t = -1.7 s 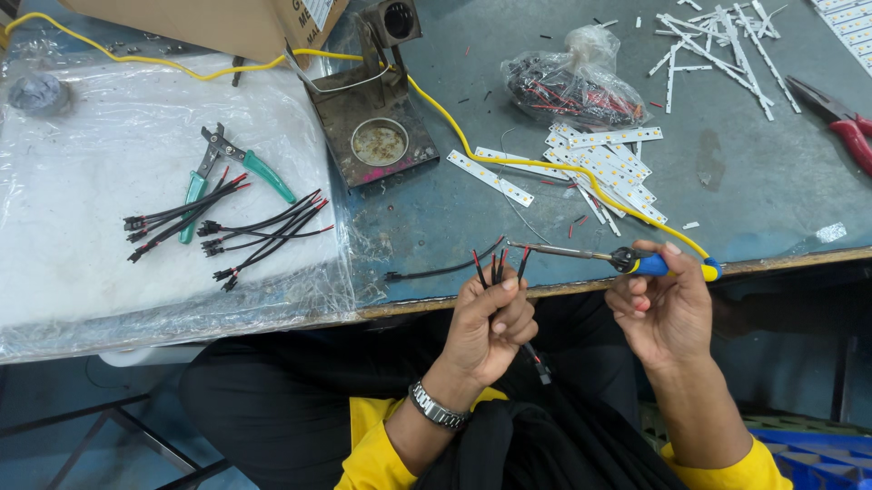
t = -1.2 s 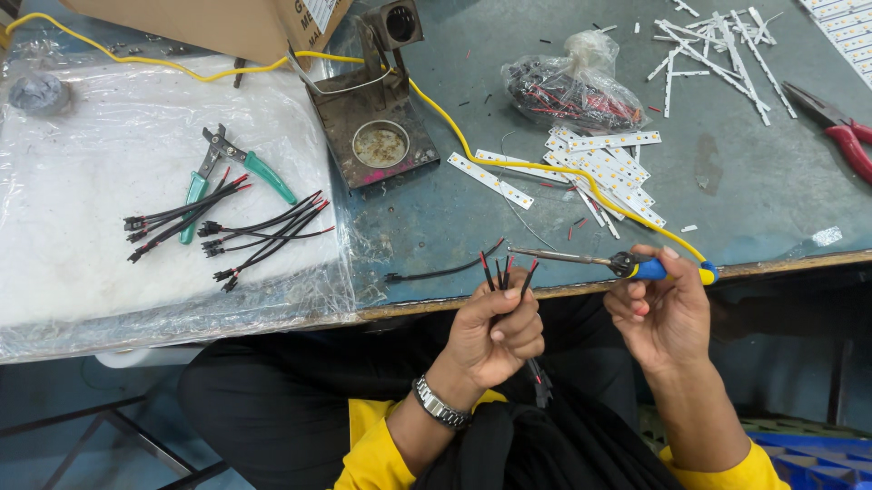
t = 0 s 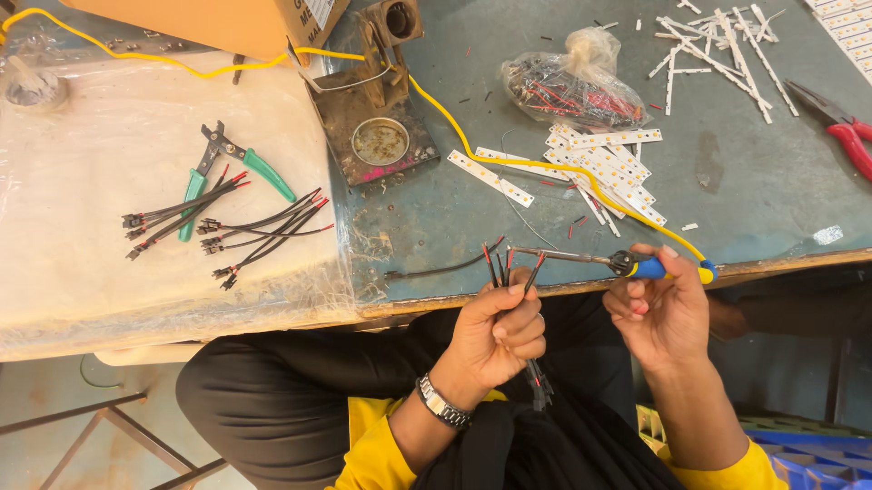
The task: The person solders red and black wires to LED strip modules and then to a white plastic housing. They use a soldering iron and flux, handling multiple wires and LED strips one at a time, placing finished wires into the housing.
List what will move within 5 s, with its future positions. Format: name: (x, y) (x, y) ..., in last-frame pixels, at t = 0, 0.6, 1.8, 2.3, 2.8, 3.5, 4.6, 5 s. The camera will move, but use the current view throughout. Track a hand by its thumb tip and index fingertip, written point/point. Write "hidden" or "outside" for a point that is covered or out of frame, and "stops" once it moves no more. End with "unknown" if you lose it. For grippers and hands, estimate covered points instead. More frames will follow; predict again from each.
blue and yellow soldering iron: (635, 265) (645, 255) (607, 269) (608, 266) (611, 264) (618, 258) (616, 257) (622, 254)
bunch of black and red connector wires: (515, 316) (461, 287) (428, 287) (435, 271) (440, 270) stops
left hand: (516, 289)/(522, 295) (463, 286)/(466, 275) (430, 279)/(436, 277) (456, 265)/(458, 253) (462, 264)/(463, 252) (465, 263)/(466, 252) unknown
right hand: (669, 252)/(643, 252) (688, 246)/(657, 249) (656, 266)/(623, 267) (652, 260)/(618, 258) (651, 258)/(619, 255) (659, 252)/(627, 249) (658, 251)/(623, 250) (665, 248)/(630, 246)

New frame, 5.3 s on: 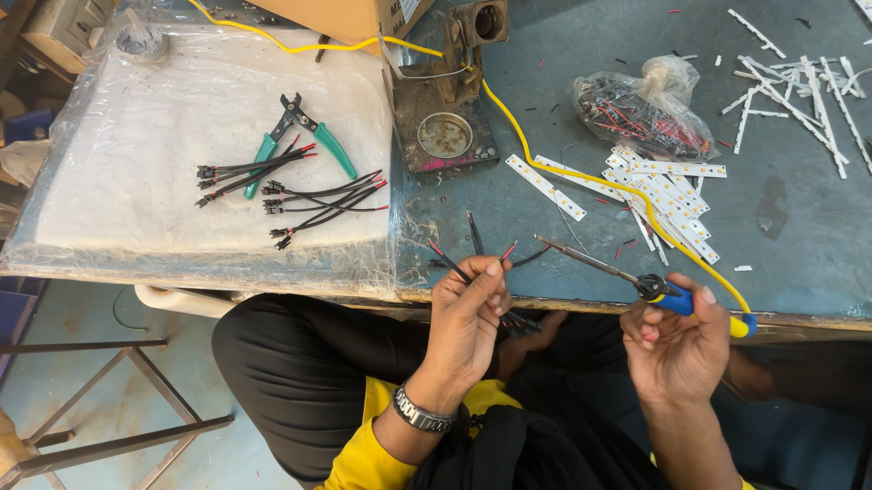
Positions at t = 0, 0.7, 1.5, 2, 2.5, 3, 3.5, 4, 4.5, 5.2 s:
blue and yellow soldering iron: (662, 291) (683, 291) (790, 287) (798, 307) (796, 311) (805, 308) (713, 292) (657, 319) (648, 319) (649, 320)
bunch of black and red connector wires: (484, 278) (493, 315) (448, 348) (440, 364) (430, 362) (412, 355) (456, 295) (442, 295) stops
left hand: (494, 267)/(503, 267) (479, 281)/(509, 292) (455, 366)/(463, 355) (469, 386)/(476, 375) (464, 379)/(467, 359) (449, 365)/(447, 348) (482, 296)/(480, 310) (471, 284)/(465, 304) stops
right hand: (709, 294)/(672, 286) (732, 294)/(695, 287) (845, 274)/(820, 281) (848, 299)/(830, 298) (847, 303)/(862, 295) (866, 298)/(864, 303) (772, 294)/(731, 298) (694, 335)/(667, 309) (682, 332)/(658, 307) (684, 331)/(659, 307)

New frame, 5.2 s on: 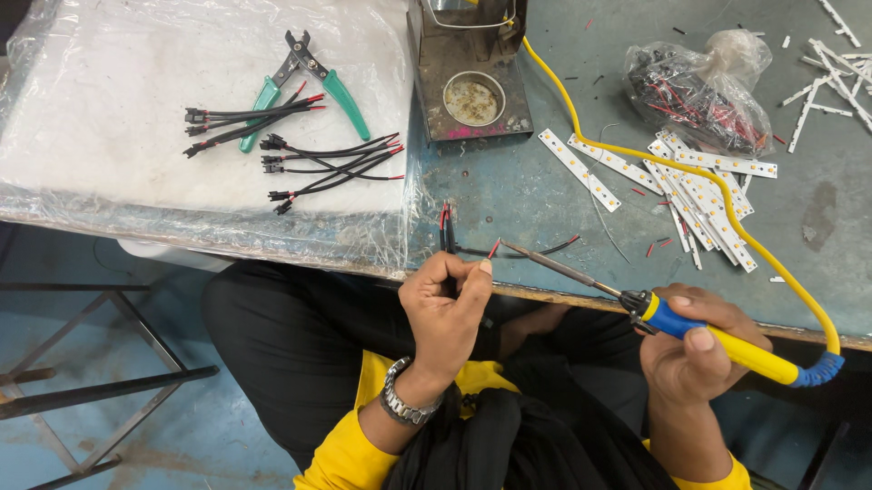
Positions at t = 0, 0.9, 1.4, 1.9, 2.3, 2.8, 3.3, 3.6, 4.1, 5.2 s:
blue and yellow soldering iron: (665, 318) (713, 300) (830, 80) outside outside hidden hidden hidden (601, 48) (601, 48)
bunch of black and red connector wires: (452, 272) (474, 285) (469, 313) (460, 318) (324, 250) (341, 152) (333, 169) (325, 181) (315, 188) (311, 208)
single black connector wire: (515, 255) (515, 255) (515, 255) (515, 255) (515, 255) (515, 255) (515, 255) (515, 255) (515, 255) (520, 285)
left hand: (483, 266)/(476, 285) (471, 259)/(477, 270) (447, 264)/(454, 281) (448, 279)/(455, 298) (369, 250)/(346, 189) (381, 168)/(375, 131) (378, 206)/(362, 149) (360, 218)/(351, 155) (354, 208)/(337, 185) (541, 311)/(536, 297)
right hand: (702, 335)/(676, 306) (755, 320)/(726, 300) outside/(827, 114) outside outside outside (560, 41)/(551, 46) (638, 238)/(631, 155) (648, 322)/(661, 294) (638, 320)/(647, 308)

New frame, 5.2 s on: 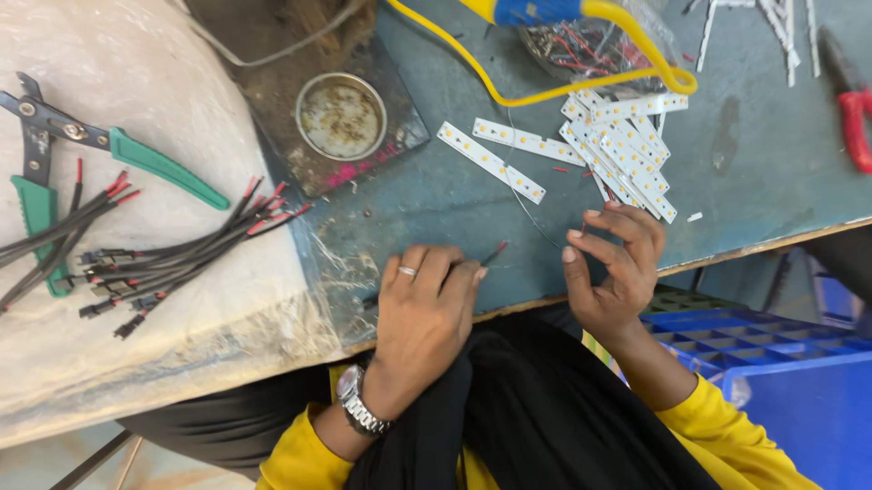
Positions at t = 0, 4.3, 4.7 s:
bunch of black and red connector wires: (57, 234) (79, 124) (234, 128)
white plastic housing: hidden (681, 159) (714, 168)
left hand: (479, 275)/(472, 264) (92, 146)/(77, 131) (227, 163)/(225, 131)
right hand: (566, 244)/(573, 237) (688, 154)/(728, 97) (683, 224)/(709, 185)

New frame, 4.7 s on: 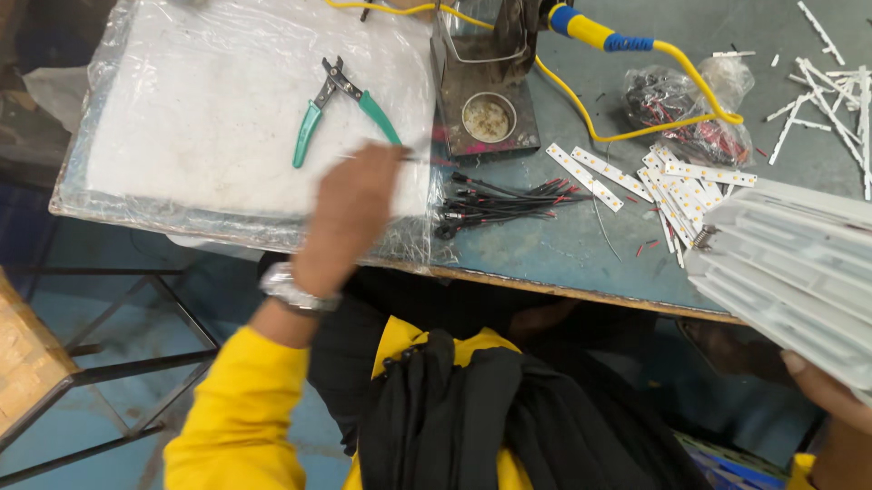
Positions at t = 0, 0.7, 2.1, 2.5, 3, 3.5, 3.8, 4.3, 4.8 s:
bunch of black and red connector wires: (392, 158) (490, 171) hidden hidden hidden hidden hidden hidden hidden
white plastic housing: (797, 279) (736, 286) (533, 250) (319, 190) (383, 337) (404, 330) (401, 269) (399, 284) (399, 288)
single black connector wire: hidden hidden hidden hidden (510, 181) (623, 162) (594, 260) (561, 316) (527, 332)
left hand: (388, 165)/(397, 145) (440, 291)/(431, 247) (474, 228)/(555, 220) (289, 224)/(329, 186) (329, 338)/(386, 317) (365, 340)/(413, 313) (382, 259)/(421, 233) (385, 266)/(465, 255) (371, 265)/(464, 244)
right hand: (760, 329)/(791, 294) (742, 352)/(753, 332) (585, 312)/(511, 313) (555, 192)/(566, 132) (532, 189)/(525, 173) (580, 165)/(589, 160) (553, 272)/(567, 261) (512, 300)/(530, 300) (497, 323)/(501, 326)

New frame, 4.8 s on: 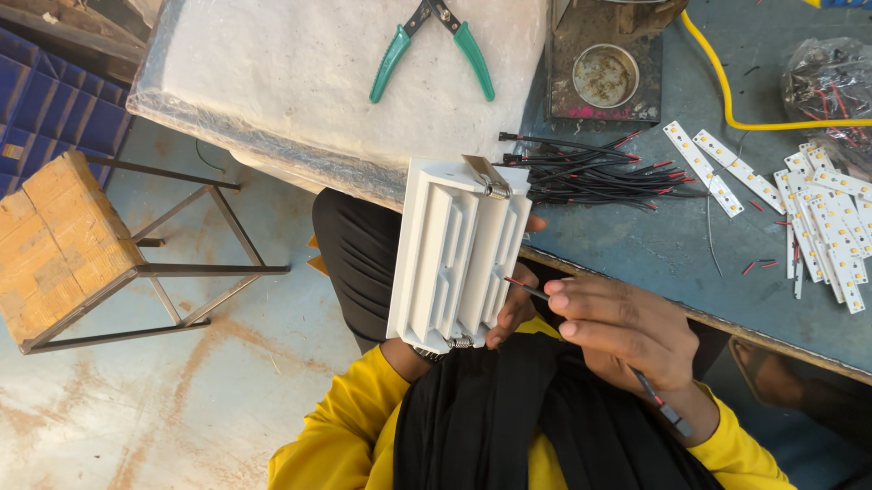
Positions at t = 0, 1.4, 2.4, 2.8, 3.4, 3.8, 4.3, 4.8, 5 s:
white plastic housing: (459, 255) (456, 244) (531, 211) (625, 235) (512, 248) (490, 256) (496, 253) (524, 222) (524, 207)
single black connector wire: (599, 333) (545, 337) (624, 236) (559, 243) (454, 222) (428, 239) (398, 233) (482, 244) hidden
left hand: (435, 225)/(538, 220) (466, 215)/(509, 230) (464, 188)/(536, 174) (599, 300)/(576, 158) (441, 209)/(451, 211) (423, 232)/(426, 234) (368, 219)/(377, 217) (493, 314)/(468, 214) (525, 307)/(471, 207)
right hand: (564, 315)/(572, 321) (506, 311)/(518, 295) (592, 228)/(588, 217) (635, 193)/(585, 166) (541, 278)/(557, 211) (559, 264)/(564, 199) (573, 304)/(584, 182) (542, 258)/(566, 160) (527, 250)/(570, 158)

